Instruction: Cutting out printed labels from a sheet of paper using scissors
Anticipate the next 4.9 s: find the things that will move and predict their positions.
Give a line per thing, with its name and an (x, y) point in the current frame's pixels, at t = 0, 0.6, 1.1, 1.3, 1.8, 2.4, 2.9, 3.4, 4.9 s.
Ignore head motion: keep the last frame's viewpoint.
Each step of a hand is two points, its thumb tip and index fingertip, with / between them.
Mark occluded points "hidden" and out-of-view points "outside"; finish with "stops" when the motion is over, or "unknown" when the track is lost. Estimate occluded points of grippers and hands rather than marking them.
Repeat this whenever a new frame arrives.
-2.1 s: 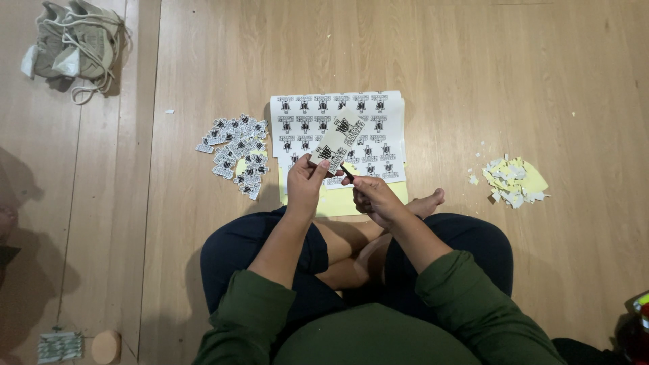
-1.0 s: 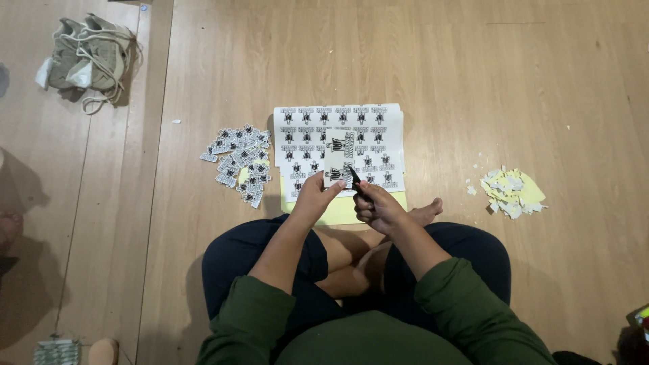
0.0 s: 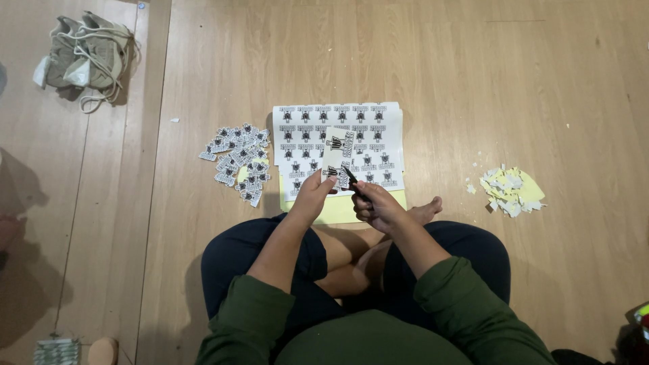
printed paper strip with two labels: (338, 158) (337, 156) (336, 156) (336, 156) (335, 155) (341, 156) (344, 159) (346, 160) (320, 163)
left hand: (332, 178)/(335, 169) (330, 176)/(336, 172) (330, 176)/(336, 173) (331, 176)/(336, 173) (329, 175)/(335, 170) (334, 174)/(336, 168) (332, 173)/(334, 167) (340, 177)/(341, 184) (333, 177)/(329, 185)
right hand: (360, 181)/(357, 190) (358, 179)/(357, 191) (359, 179)/(357, 191) (360, 179)/(356, 190) (357, 181)/(352, 191) (359, 182)/(347, 190) (356, 185)/(344, 192) (360, 182)/(356, 191) (360, 183)/(351, 192)

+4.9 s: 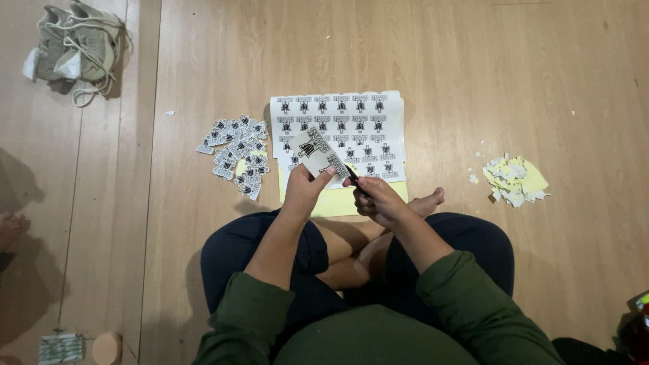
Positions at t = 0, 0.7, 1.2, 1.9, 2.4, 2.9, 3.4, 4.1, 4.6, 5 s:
printed paper strip with two labels: (318, 156) (319, 156) (324, 169) (326, 173) (332, 178) (316, 165) (316, 156) (319, 154) (330, 149) (328, 149)
small black scissors: (353, 177) (352, 179) (355, 179) (356, 181) (356, 183) (350, 179) (345, 177) (341, 182) stops
left hand: (331, 170)/(327, 178) (328, 174)/(325, 175) (341, 175)/(327, 168) (347, 179)/(333, 163) (351, 182)/(336, 168) (333, 176)/(323, 165) (323, 173)/(318, 158) (325, 169)/(320, 165) (322, 163)/(317, 172) (323, 159)/(318, 171)
right hand: (360, 175)/(351, 185) (358, 178)/(346, 187) (360, 177)/(356, 188) (359, 177)/(362, 191) (359, 179)/(355, 190) (354, 182)/(347, 188) (353, 183)/(342, 182) (349, 187)/(338, 180) (346, 188)/(336, 181) (345, 187)/(334, 185)

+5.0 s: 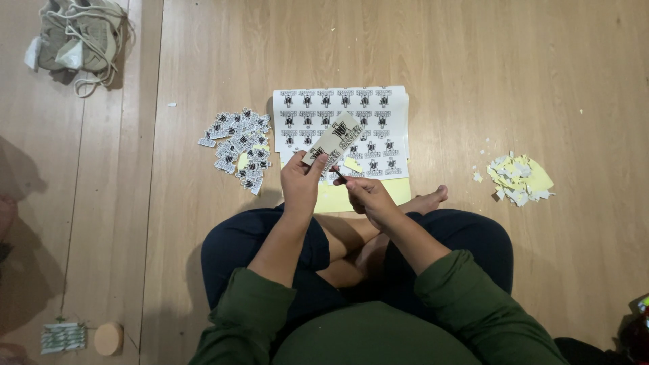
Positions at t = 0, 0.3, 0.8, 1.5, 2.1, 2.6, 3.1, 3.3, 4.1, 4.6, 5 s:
small black scissors: (341, 176) (344, 175) (344, 174) (352, 170) (345, 173) stops
left hand: (327, 153)/(322, 165) (327, 155)/(322, 164) (326, 158)/(324, 165) (344, 165)/(337, 166) (333, 160)/(329, 165) (333, 160)/(329, 167) (335, 158)/(333, 164) (333, 160)/(331, 165) (331, 159)/(330, 165) stops

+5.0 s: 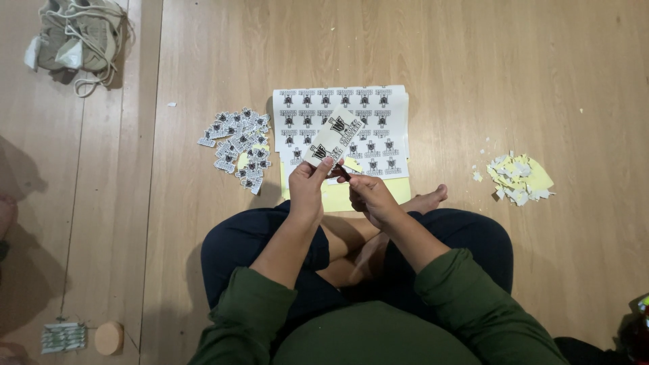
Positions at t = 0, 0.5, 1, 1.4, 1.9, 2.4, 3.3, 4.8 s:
printed paper strip with two labels: (333, 138) (334, 137) (333, 138) (335, 138) (337, 145) (335, 136) (327, 150) (326, 150)
left hand: (327, 162)/(328, 164) (330, 160)/(330, 162) (329, 161)/(329, 164) (329, 163)/(328, 164) (343, 163)/(341, 166) (327, 163)/(331, 158) (326, 159)/(330, 160) (324, 160)/(325, 159)
right hand: (351, 180)/(339, 175) (352, 180)/(340, 174) (352, 181)/(341, 175) (354, 179)/(342, 174) (357, 172)/(353, 185) (356, 172)/(348, 181) (357, 171)/(356, 184) (355, 170)/(355, 183)

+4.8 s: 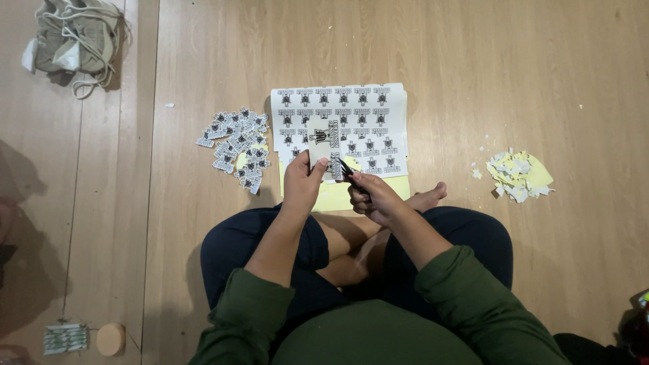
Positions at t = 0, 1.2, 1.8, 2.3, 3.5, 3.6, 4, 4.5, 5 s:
printed paper strip with two labels: (326, 150) (329, 161) (335, 168) (335, 172) (316, 140) (321, 137) (323, 138) (329, 141) (329, 141)
left hand: (323, 160)/(325, 160) (336, 173)/(333, 173) (348, 173)/(336, 181) (350, 175)/(341, 172) (318, 154)/(312, 151) (322, 154)/(314, 153) (315, 149)/(316, 158) (321, 153)/(320, 162) (322, 154)/(321, 164)
right hand: (354, 170)/(355, 183) (360, 169)/(366, 183) (362, 172)/(363, 185) (361, 171)/(351, 178) (348, 179)/(336, 177) (348, 179)/(335, 178) (348, 181)/(339, 186) stops

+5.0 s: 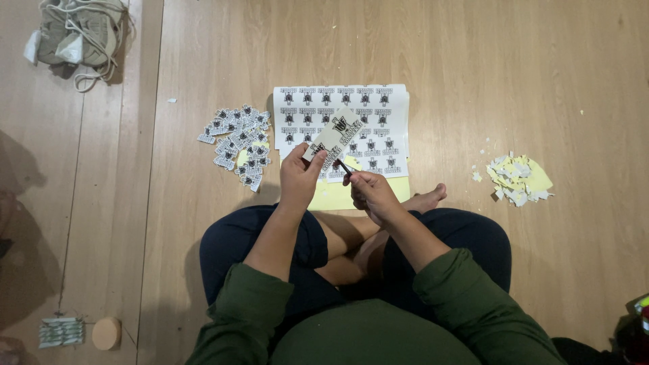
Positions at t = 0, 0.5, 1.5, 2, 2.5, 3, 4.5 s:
printed paper strip with two labels: (333, 138) (334, 139) (333, 139) (337, 138) (327, 154) (331, 164) (322, 143)
left hand: (325, 151)/(323, 161) (325, 151)/(323, 162) (326, 151)/(324, 161) (330, 153)/(330, 162) (350, 171)/(343, 172) (355, 178)/(343, 171) (326, 161)/(322, 155)

